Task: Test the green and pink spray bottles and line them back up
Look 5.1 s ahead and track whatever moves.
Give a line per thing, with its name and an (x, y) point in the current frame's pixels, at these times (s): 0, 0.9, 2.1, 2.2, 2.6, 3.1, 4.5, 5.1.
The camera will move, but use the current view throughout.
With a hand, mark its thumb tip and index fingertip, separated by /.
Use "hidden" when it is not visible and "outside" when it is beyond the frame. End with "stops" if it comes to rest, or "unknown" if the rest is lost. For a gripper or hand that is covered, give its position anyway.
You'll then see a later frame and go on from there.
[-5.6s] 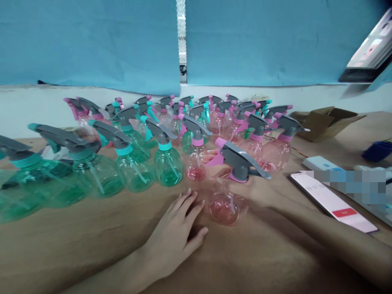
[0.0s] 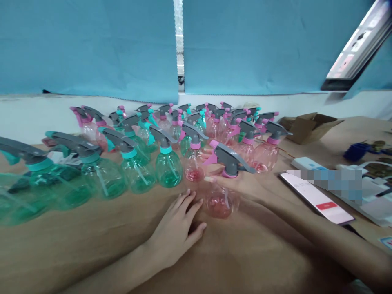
pink spray bottle with grey trigger: (224, 189) (227, 178) (223, 153) stops
left hand: (203, 225)/(203, 203) (203, 222)/(202, 202) (226, 203)/(229, 190) (231, 199)/(234, 188) (238, 190)/(241, 185) (237, 191)/(242, 185) (201, 171)/(182, 155) (205, 172)/(182, 155)
right hand: (207, 178)/(210, 175) (222, 190)/(232, 167) (239, 159)/(242, 154) (251, 156)/(252, 152) (244, 147)/(252, 139) (241, 146)/(251, 141) (243, 149)/(251, 144) (244, 149)/(253, 143)

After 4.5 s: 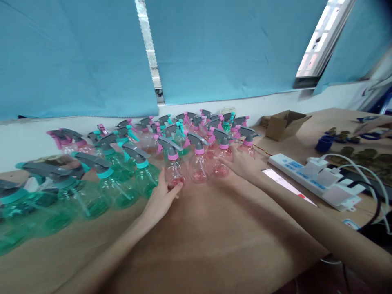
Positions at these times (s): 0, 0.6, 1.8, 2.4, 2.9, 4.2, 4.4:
pink spray bottle with grey trigger: (223, 157) (223, 157) (226, 196) (219, 195) (200, 201) (152, 216) (145, 220)
left hand: (181, 182)/(163, 168) (184, 183)/(163, 168) (144, 185)/(127, 173) (139, 188)/(126, 176) (125, 195)/(108, 187) (27, 221)/outside (42, 219)/(9, 219)
right hand: (219, 156)/(228, 149) (220, 156)/(229, 149) (219, 203)/(232, 188) (214, 202)/(227, 189) (194, 207)/(212, 195) (145, 227)/(168, 211) (138, 231)/(163, 214)

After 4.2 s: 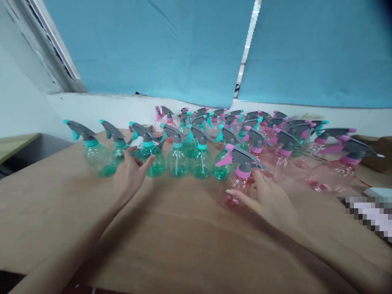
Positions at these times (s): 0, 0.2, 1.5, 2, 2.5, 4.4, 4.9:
pink spray bottle with grey trigger: (239, 185) (233, 186) (215, 188) (171, 190) (155, 190) hidden (280, 190)
left hand: (154, 155)/(136, 147) (157, 158)/(139, 151) (88, 148)/(81, 148) unknown
right hand: (233, 191)/(251, 188) (228, 191)/(246, 188) (209, 193)/(229, 192) (158, 200)/(181, 187) (142, 201)/(166, 184) unknown

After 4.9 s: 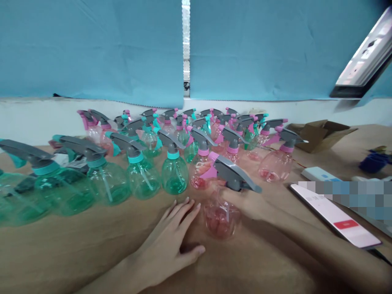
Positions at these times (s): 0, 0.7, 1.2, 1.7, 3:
right hand: (216, 187)/(217, 186) (209, 192)/(213, 196) (209, 189)/(208, 194) (209, 191)/(209, 195) (216, 192)/(212, 189)

